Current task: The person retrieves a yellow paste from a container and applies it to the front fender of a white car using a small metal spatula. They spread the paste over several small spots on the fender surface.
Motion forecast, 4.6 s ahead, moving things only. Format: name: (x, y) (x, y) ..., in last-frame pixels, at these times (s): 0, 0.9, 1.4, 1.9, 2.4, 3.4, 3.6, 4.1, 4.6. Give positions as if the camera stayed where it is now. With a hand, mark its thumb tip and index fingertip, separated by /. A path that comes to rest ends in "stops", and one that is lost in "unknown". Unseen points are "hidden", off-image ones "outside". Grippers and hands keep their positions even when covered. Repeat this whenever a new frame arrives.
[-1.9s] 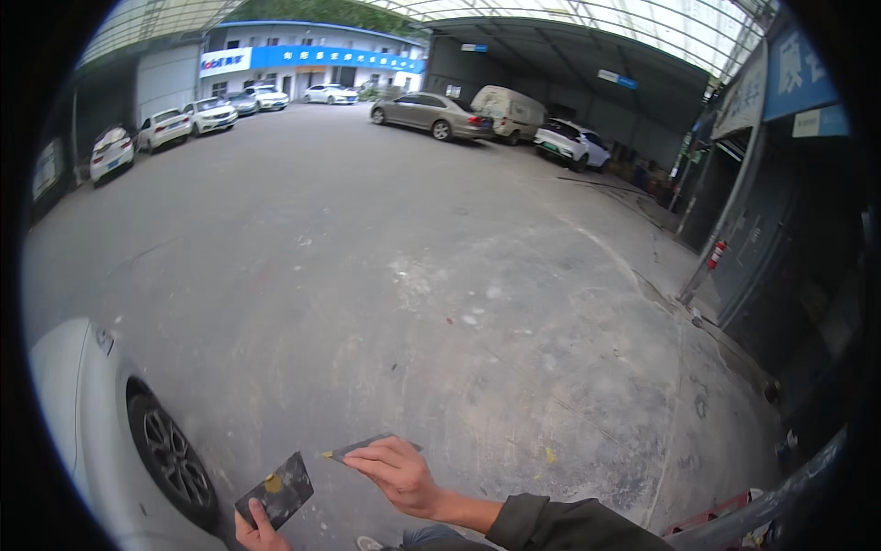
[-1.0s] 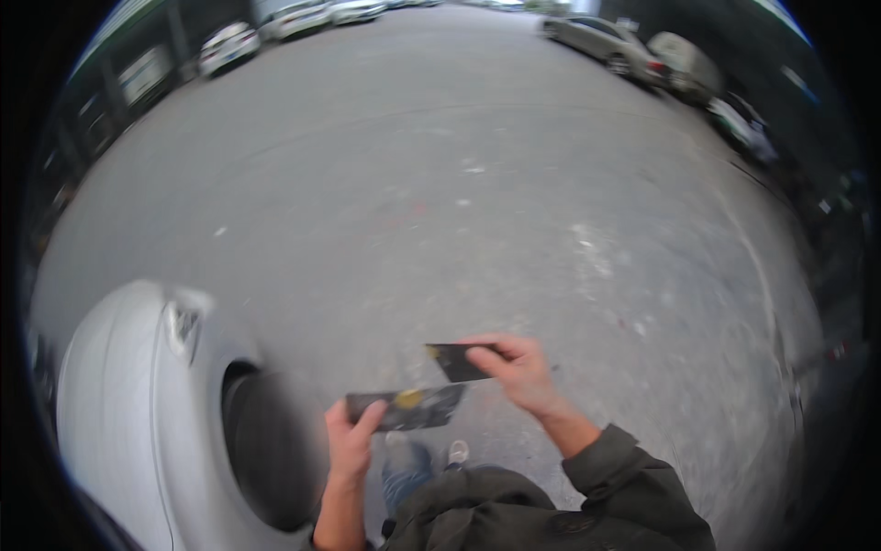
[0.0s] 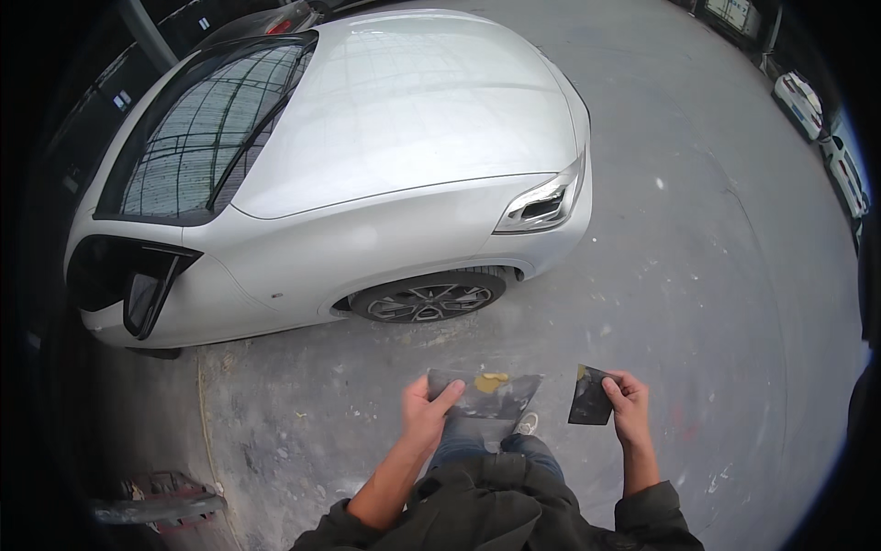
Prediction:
metal palette blade with yellow putty blob: (485, 395) (501, 340) (510, 312) (510, 309) (484, 323) (461, 341) stops
metal spatula with putty-tipped corner: (592, 395) (543, 329) (559, 307) (562, 289) (540, 301) (509, 301) (501, 292) (488, 287) (508, 286)
left hand: (460, 384)/(460, 381) (488, 335)/(483, 336) (498, 313)/(494, 309) (496, 314)/(494, 309) (471, 330)/(468, 325) (446, 347)/(445, 343) stops
right hand: (606, 382)/(601, 376) (546, 328)/(544, 323) (557, 308)/(556, 302) (566, 298)/(563, 292) (543, 311)/(540, 305) (516, 302)/(516, 301) (508, 293)/(510, 293) (496, 289)/(501, 289) (516, 288)/(521, 289)

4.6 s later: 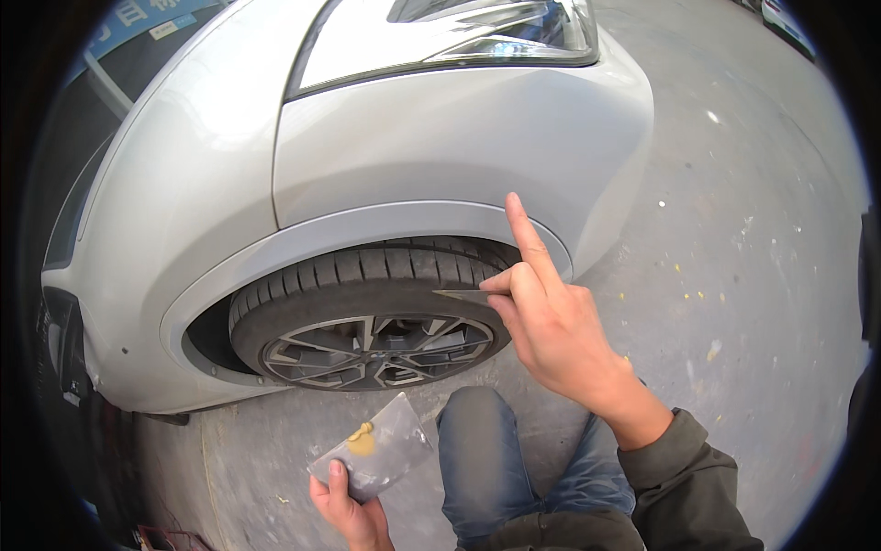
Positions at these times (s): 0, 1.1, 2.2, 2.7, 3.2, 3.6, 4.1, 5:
metal palette blade with yellow putty blob: (373, 450) (417, 387) (402, 380) (407, 383) (406, 394) (392, 387) (390, 401) (392, 402)
metal spatula with putty-tipped corner: (472, 296) (505, 335) (519, 354) (512, 350) (492, 343) (551, 285) (529, 203) (516, 193)
left hand: (332, 465)/(335, 454) (382, 401)/(383, 388) (358, 389)/(363, 381) (367, 390)/(370, 379) (371, 392)/(374, 381) (352, 390)/(355, 381) (355, 403)/(357, 393) unknown
right hand: (503, 297)/(516, 299) (501, 406)/(482, 386) (542, 336)/(535, 319) (510, 383)/(494, 368) (484, 398)/(461, 388) (541, 325)/(527, 308) (484, 247)/(482, 218) (468, 237)/(467, 205)

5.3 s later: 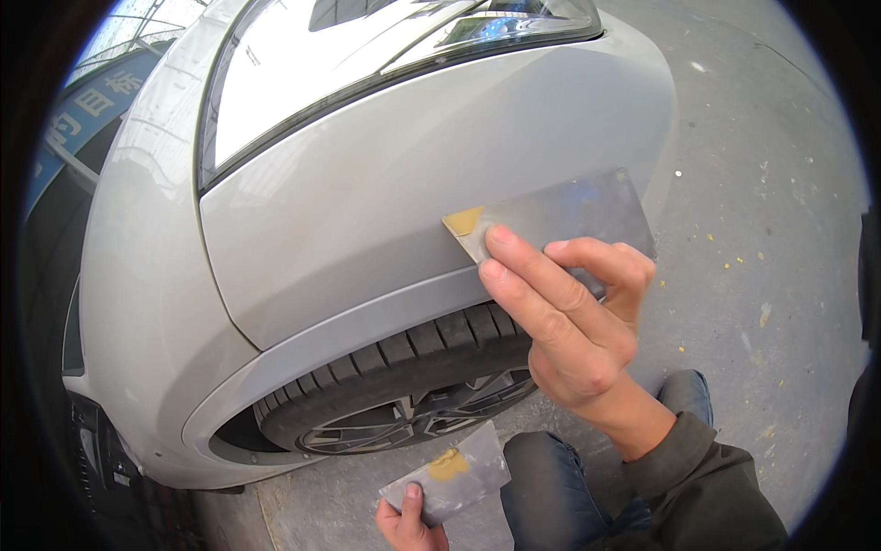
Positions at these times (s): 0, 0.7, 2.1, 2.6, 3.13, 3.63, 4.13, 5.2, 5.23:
metal palette blade with yellow putty blob: (449, 477) hidden (460, 472) (459, 473) (468, 487) (413, 481) (431, 489) (547, 447) (557, 446)
metal spatula with putty-tipped corner: (553, 233) (555, 246) (533, 248) (542, 241) (579, 309) (599, 312) (554, 238) (643, 404) (651, 399)
right hand: (507, 306)/(499, 265) (508, 318)/(500, 273) (480, 326)/(468, 278) (503, 314)/(481, 272) (563, 394)/(537, 358) (592, 382)/(570, 353) (508, 317)/(497, 259) (648, 402)/(633, 396) (655, 392)/(641, 387)

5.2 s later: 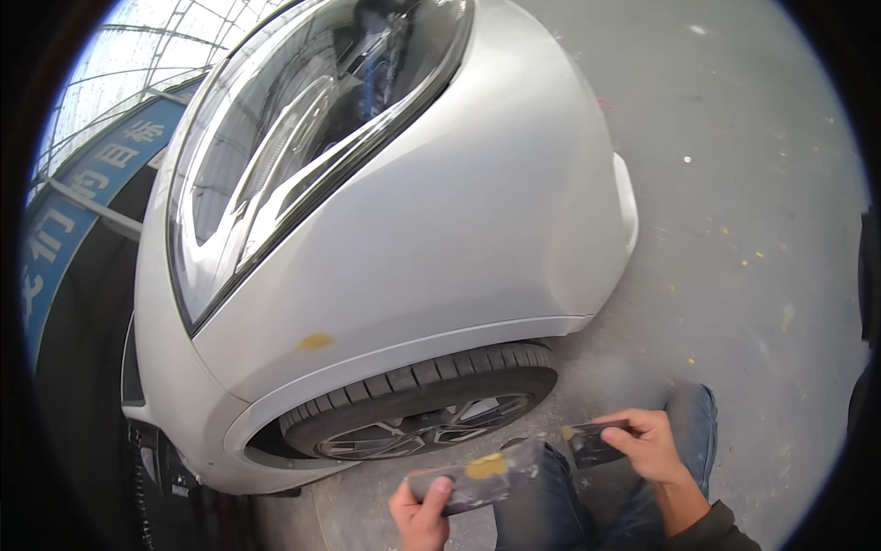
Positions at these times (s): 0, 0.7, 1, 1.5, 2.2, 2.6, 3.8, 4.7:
metal palette blade with yellow putty blob: (480, 478) (540, 479) (532, 477) (534, 475) (519, 482) (494, 453) (441, 463) (443, 466)
metal spatula with putty-tipped corner: (596, 442) (654, 413) (650, 414) (649, 414) (644, 415) (623, 410) (547, 332) (525, 308)
left hand: (440, 483)/(440, 474) (500, 484)/(500, 477) (494, 484)/(493, 477) (497, 482)/(498, 478) (474, 492)/(472, 491) (458, 466)/(457, 458) (409, 470)/(408, 459) (410, 475)/(411, 464)
right hand: (600, 437)/(589, 429) (672, 392)/(666, 387) (665, 393)/(661, 387) (666, 394)/(658, 390) (657, 397)/(651, 396) (620, 436)/(613, 422) (524, 381)/(513, 359) (499, 352)/(488, 334)

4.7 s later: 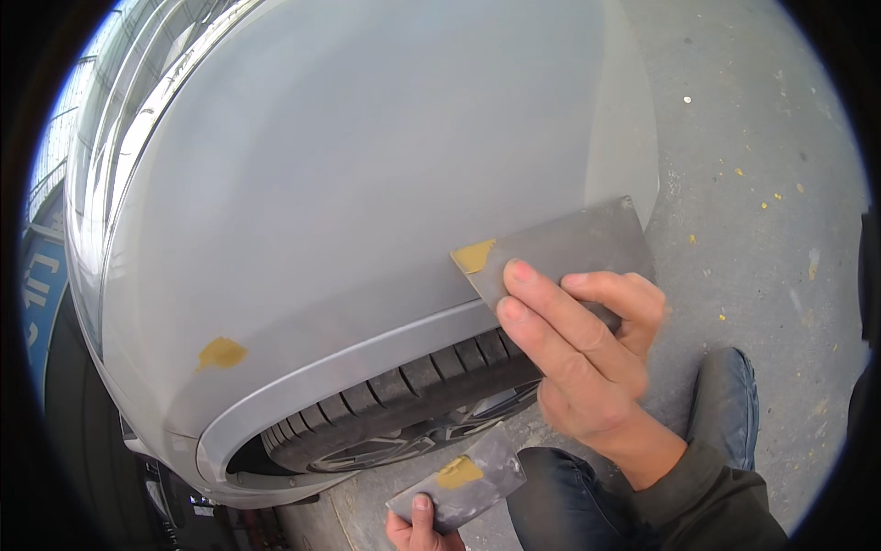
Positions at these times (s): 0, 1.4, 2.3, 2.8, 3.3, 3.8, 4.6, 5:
metal palette blade with yellow putty blob: (460, 482) (464, 482) (470, 509) (442, 495) (444, 494) (452, 493) (503, 496) (515, 497)
metal spatula with putty-tipped corner: (559, 263) (564, 258) (550, 467) (592, 249) (584, 255) (582, 270) (594, 438) (578, 473)
left hand: (420, 498)/(420, 484) (421, 495)/(422, 482) (441, 504)/(436, 492) (398, 506)/(386, 486) (402, 504)/(393, 492) (406, 501)/(398, 488) (464, 504)/(460, 491) (498, 505)/(494, 483)
right hand: (526, 337)/(507, 311) (526, 334)/(519, 296) (587, 480)/(555, 475) (569, 316)/(560, 283) (556, 320)/(544, 294) (543, 347)/(528, 317) (601, 422)/(596, 418) (585, 456)/(581, 448)

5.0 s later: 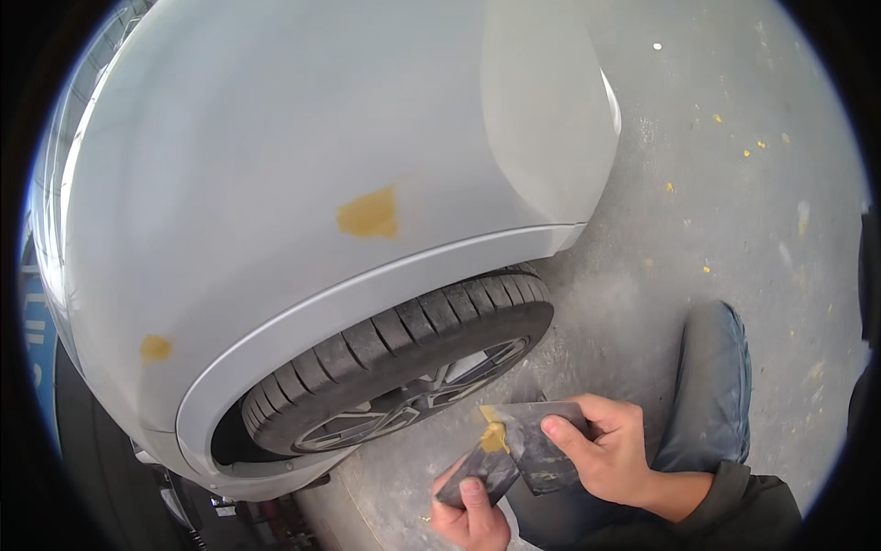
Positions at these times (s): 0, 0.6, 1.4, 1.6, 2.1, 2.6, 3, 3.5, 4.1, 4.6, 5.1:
metal palette blade with yellow putty blob: (483, 468) (542, 477) (500, 510) (485, 504) (470, 505) (479, 494) (510, 479) (525, 474) (534, 490) (484, 528) (445, 520)
metal spatula with putty-tipped corner: (542, 444) (613, 435) (570, 488) (596, 434) (621, 416) (617, 409) (646, 386) (658, 371) (663, 376) (652, 397) (602, 403)
left hand: (466, 477)/(461, 453) (536, 495)/(523, 476) (469, 518)/(470, 506) (455, 516)/(456, 507) (443, 513)/(441, 503) (454, 502)/(447, 486) (478, 486)/(473, 473) (494, 479)/(490, 468) (491, 500)/(488, 493) (465, 531)/(471, 517) (437, 524)/(443, 511)
right hand: (547, 425)/(545, 417) (636, 393)/(626, 380) (575, 464)/(560, 461) (608, 430)/(602, 423) (621, 408)/(619, 402) (618, 402)/(613, 394) (648, 376)/(640, 371) (662, 362)/(655, 357) (667, 366)/(661, 363) (661, 382)/(660, 379) (594, 397)/(605, 386)

